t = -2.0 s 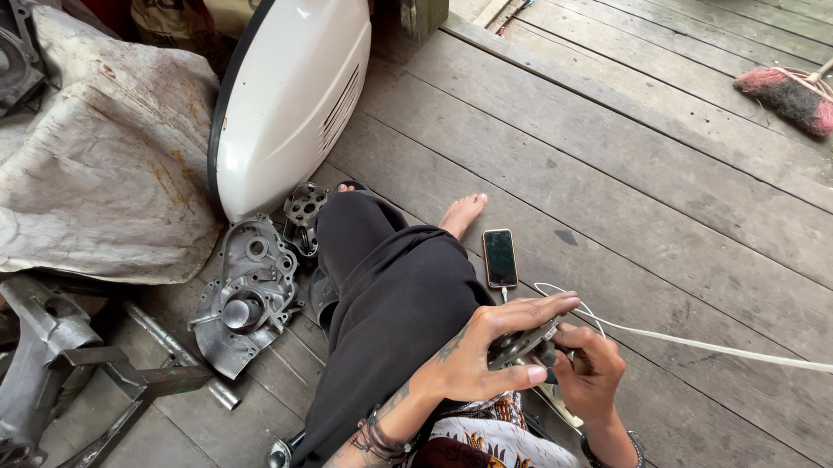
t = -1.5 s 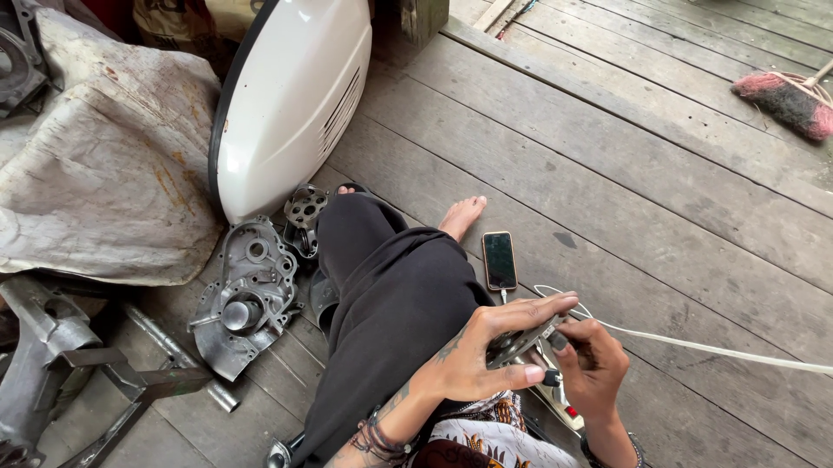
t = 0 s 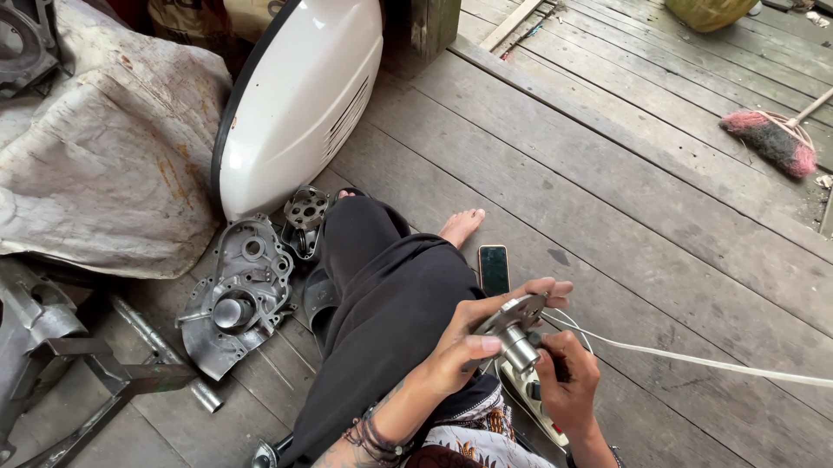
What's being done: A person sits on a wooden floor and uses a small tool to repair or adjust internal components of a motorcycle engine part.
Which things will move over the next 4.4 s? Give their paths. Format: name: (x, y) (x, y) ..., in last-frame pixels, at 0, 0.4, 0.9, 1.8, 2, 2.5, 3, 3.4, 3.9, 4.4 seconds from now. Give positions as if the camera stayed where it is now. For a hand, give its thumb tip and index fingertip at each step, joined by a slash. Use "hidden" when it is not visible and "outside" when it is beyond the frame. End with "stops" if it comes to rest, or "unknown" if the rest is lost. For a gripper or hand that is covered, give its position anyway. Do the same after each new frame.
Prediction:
metal crankshaft disc with short shaft: (512, 324) (497, 328) (509, 329) (499, 332) (505, 342) (493, 328) stops
small dark hand tool: (554, 359) (550, 369) (538, 377) (535, 379) (539, 387) (530, 385) (518, 394) (516, 397) (523, 391) (532, 388)
left hand: (493, 351)/(558, 289) (477, 339)/(545, 276) (498, 352)/(558, 292) (476, 372)/(553, 274) (485, 387)/(558, 289) (475, 355)/(535, 270) (465, 347)/(529, 269) (464, 344)/(528, 273) (469, 344)/(532, 270) (469, 344)/(534, 270)
right hand: (537, 354)/(539, 350) (527, 362)/(531, 360) (511, 372)/(529, 382) (504, 370)/(513, 358) (506, 377)/(520, 362) (509, 376)/(518, 356) (494, 387)/(498, 370) (491, 389)/(487, 379) (497, 383)/(497, 371) (507, 377)/(508, 363)

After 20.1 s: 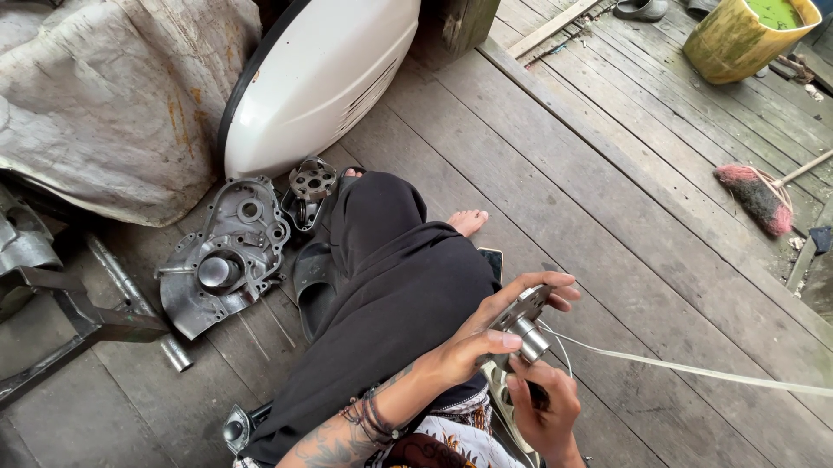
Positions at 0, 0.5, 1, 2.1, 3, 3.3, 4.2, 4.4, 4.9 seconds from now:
right hand: (509, 380)/(514, 376) (513, 378)/(519, 371) (513, 379)/(518, 372) (510, 381)/(515, 375) (511, 380)/(517, 373) (512, 380)/(518, 371) (522, 374)/(531, 370) (508, 384)/(515, 378) (511, 377)/(517, 372)

